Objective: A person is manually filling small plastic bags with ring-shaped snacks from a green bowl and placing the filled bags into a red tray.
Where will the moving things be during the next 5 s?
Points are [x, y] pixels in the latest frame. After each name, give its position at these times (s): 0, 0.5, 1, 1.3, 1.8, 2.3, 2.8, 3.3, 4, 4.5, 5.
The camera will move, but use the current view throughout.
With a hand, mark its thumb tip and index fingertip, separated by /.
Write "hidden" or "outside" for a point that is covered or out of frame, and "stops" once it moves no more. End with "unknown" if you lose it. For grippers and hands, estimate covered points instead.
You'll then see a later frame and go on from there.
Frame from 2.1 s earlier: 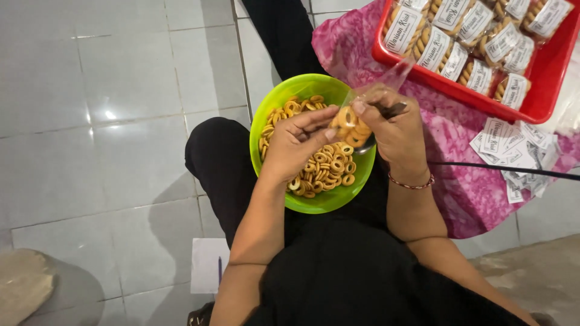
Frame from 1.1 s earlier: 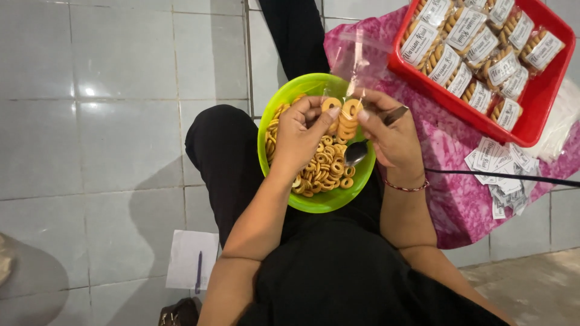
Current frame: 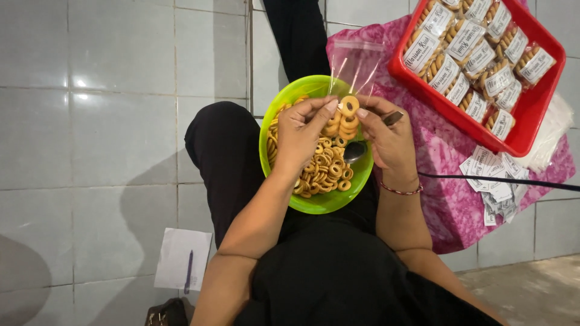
clear plastic bag of ring snacks: [349, 91] [354, 93] [363, 98] [368, 93] [372, 96] [372, 94] [365, 91] [351, 70] [337, 89] stops
metal spoon: [370, 137] [368, 134] [367, 134] [373, 136] [378, 132] [381, 131] [408, 132] [386, 143] [360, 147] [355, 146] [349, 146]
left hand: [335, 103]/[337, 97] [343, 107]/[339, 95] [356, 125]/[347, 107] [355, 122]/[347, 103] [360, 126]/[353, 107] [355, 119]/[351, 103] [338, 106]/[336, 89] [299, 88]/[316, 79] [284, 92]/[300, 79] stops
right hand: [357, 112]/[355, 99] [359, 98]/[360, 94] [363, 101]/[365, 95] [375, 98]/[372, 91] [370, 100]/[374, 93] [387, 92]/[379, 95] [427, 96]/[438, 78] [416, 127]/[399, 123] [387, 137]/[384, 130] [382, 135]/[381, 127] [378, 132]/[374, 128]

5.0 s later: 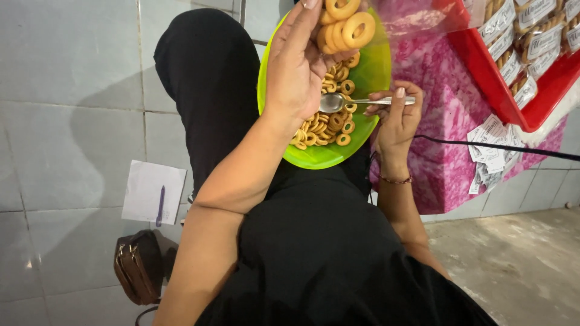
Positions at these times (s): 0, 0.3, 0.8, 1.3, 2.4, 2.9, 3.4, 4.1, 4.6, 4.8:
clear plastic bag of ring snacks: [385, 18] [389, 19] [397, 23] [402, 39] [422, 43] [420, 41] [407, 39] [403, 28] stops
metal spoon: [362, 101] [357, 103] [479, 99] [553, 84] [506, 61] [495, 55] outside [395, 94] [374, 93] [371, 92]
ring-shaped snack: hidden hidden [421, 66] [496, 43] [398, 41] hidden hidden hidden hidden hidden
left hand: [309, 8]/outside [312, 9]/outside [328, 17]/[347, 11] [357, 34]/[365, 21] [371, 46]/[383, 30] [376, 55]/[379, 32] [373, 50]/[375, 26] [358, 38]/[358, 13] stops
right hand: [402, 91]/[398, 84] [396, 92]/[393, 85] [564, 113]/[562, 98] outside outside outside outside [444, 79]/[442, 68] [413, 79]/[409, 69] [409, 78]/[404, 71]

